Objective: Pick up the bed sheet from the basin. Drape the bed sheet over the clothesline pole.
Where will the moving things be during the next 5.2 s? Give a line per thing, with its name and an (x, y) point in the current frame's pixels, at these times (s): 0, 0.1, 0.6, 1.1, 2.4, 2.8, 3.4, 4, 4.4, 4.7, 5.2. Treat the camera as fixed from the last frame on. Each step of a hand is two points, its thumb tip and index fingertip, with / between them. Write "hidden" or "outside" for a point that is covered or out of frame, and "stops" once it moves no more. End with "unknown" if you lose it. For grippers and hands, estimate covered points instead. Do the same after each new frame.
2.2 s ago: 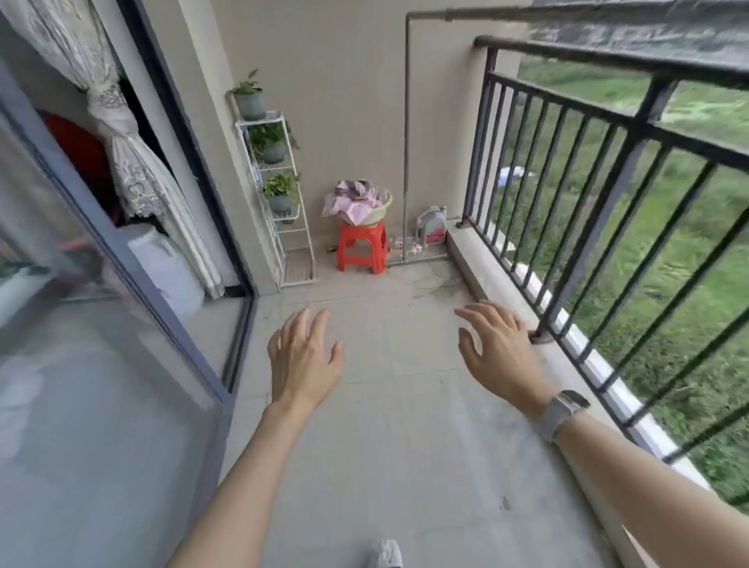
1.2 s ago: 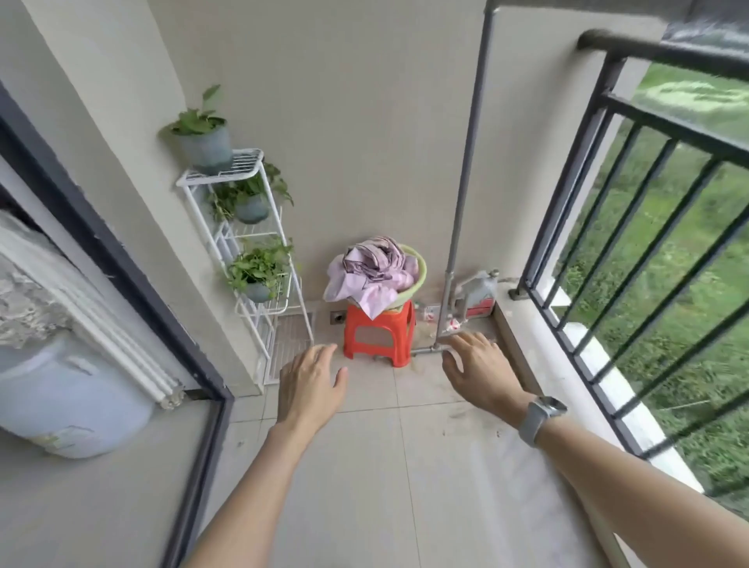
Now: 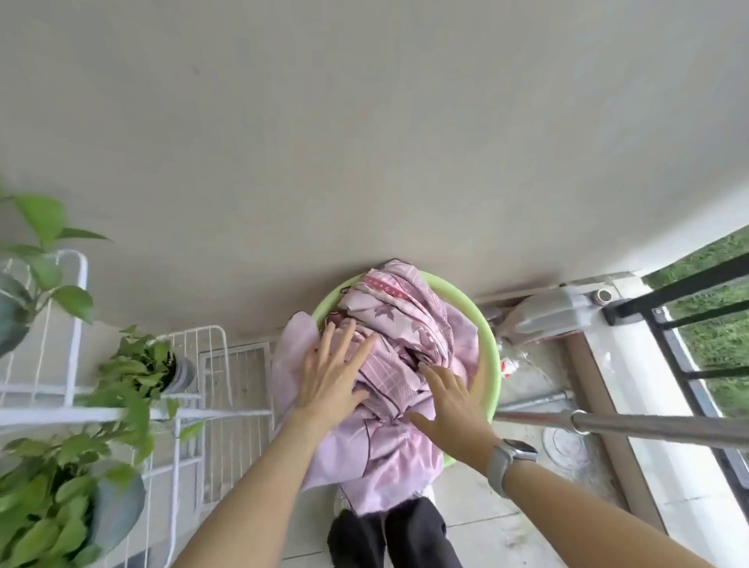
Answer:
pink patterned bed sheet: (380, 381) (381, 381) (377, 377) (511, 89) hidden hidden hidden hidden hidden hidden hidden
left hand: (365, 387)/(371, 330) (351, 370)/(378, 338) (384, 298)/(394, 265) unknown
right hand: (405, 407)/(421, 356) (396, 405)/(419, 347) (420, 330)/(426, 309) unknown

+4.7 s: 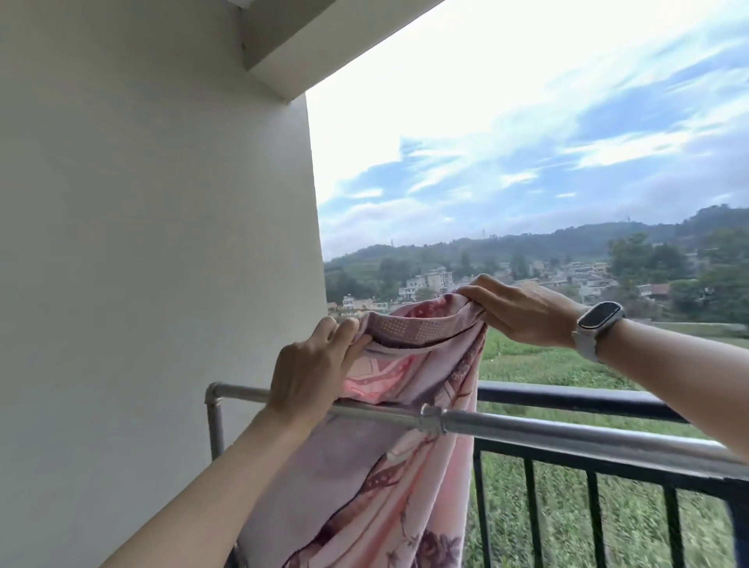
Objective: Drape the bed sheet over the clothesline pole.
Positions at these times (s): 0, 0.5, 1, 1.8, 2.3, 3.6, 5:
pink patterned bed sheet: (380, 451) outside outside (419, 538) (361, 435) (201, 543) (255, 458)
left hand: (367, 336)/(348, 333) (498, 488)/(484, 474) outside (370, 424)/(381, 375) (354, 310)/(344, 319) (209, 502)/(215, 506) (195, 329)/(205, 331)
right hand: (477, 308)/(459, 289) (685, 501)/(622, 441) (387, 431)/(412, 416) (399, 387)/(410, 398) (365, 294)/(370, 296) (281, 420)/(275, 397) (308, 374)/(306, 371)

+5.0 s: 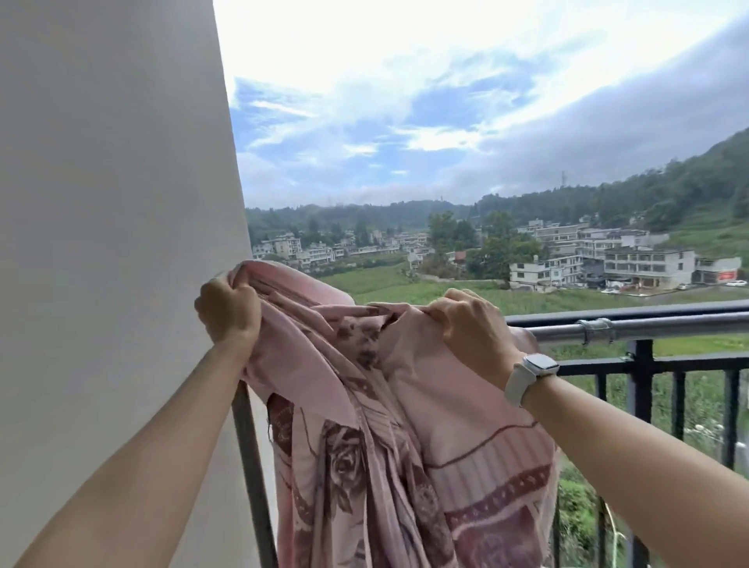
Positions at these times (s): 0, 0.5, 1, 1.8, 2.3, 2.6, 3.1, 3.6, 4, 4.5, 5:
pink patterned bed sheet: (392, 422) (371, 472) (371, 453) (333, 444) (323, 513) (341, 507) (346, 519) (465, 466) (443, 498) (435, 511) (443, 538)
left hand: (235, 270)/(236, 275) (244, 368)/(271, 338) (308, 327)/(305, 325) (109, 359)/(131, 371) (199, 478)/(162, 490) (292, 541)/(283, 462) (269, 446)/(267, 445) (586, 418)/(499, 350) (567, 414)/(509, 350) (576, 453)/(499, 411) (476, 405)/(494, 426)
right hand: (440, 313)/(425, 311) (334, 343)/(342, 333) (345, 338)/(346, 337) (373, 305)/(365, 300) (341, 362)/(326, 337) (369, 393)/(357, 361) (450, 387)/(459, 389) (507, 224)/(503, 235) (582, 383)/(577, 361) (547, 406)/(542, 414) (535, 488)/(518, 485)

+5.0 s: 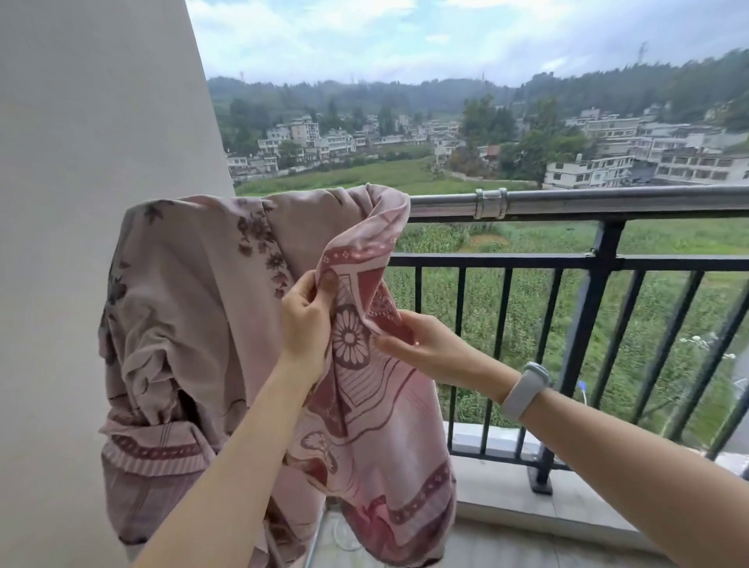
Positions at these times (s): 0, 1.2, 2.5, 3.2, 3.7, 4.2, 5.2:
pink patterned bed sheet: (275, 369) (423, 354) (446, 140) (593, 295) (427, 325) (326, 311) (184, 321)
left hand: (333, 265)/(346, 285) (435, 94)/(473, 98) outside (611, 219)/(583, 187) (377, 365)/(360, 340) (203, 420)/(179, 375) (105, 262)/(93, 234)
right hand: (376, 340)/(371, 339) (498, 224)/(476, 140) outside (588, 182)/(563, 192) (455, 264)/(429, 250) (270, 379)/(243, 322) (220, 221)/(211, 211)

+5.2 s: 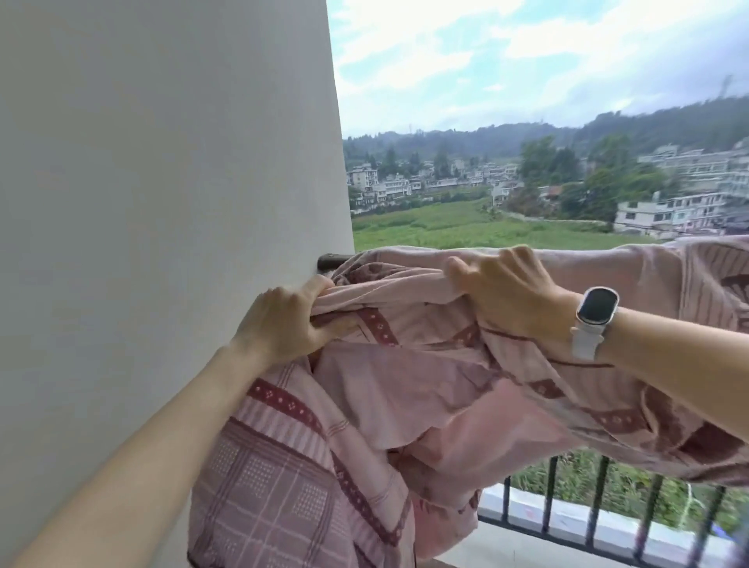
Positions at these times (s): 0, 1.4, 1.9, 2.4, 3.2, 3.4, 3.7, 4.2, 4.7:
pink patterned bed sheet: (433, 392) (408, 298) (400, 192) (480, 217) (422, 236) (412, 247) (423, 261) (406, 269) (389, 235)
left hand: (353, 321)/(335, 290) (310, 190)/(314, 177) (352, 70)/(349, 54) (414, 142)/(419, 132) (331, 107)/(327, 93) (384, 159)/(350, 113) (412, 199)/(345, 139) (315, 231)/(311, 218) (322, 119)/(316, 110)
right hand: (472, 278)/(460, 267) (420, 167)/(403, 146) (444, 71)/(438, 61) (509, 113)/(494, 116) (441, 75)/(444, 78) (436, 77)/(451, 95) (381, 100)/(403, 126) (404, 144)/(413, 149) (452, 87)/(454, 94)

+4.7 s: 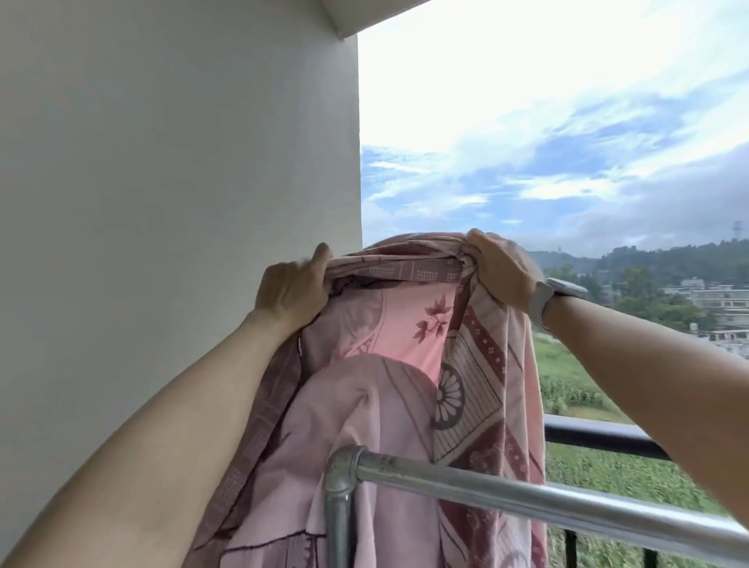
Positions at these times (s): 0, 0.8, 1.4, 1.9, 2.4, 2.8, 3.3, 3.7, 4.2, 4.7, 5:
pink patterned bed sheet: (392, 404) (503, 476) hidden hidden hidden outside outside outside outside outside outside
left hand: (325, 267)/(320, 256) (302, 242)/(297, 219) outside unknown
right hand: (472, 241)/(474, 247) (549, 181)/(542, 191) outside unknown

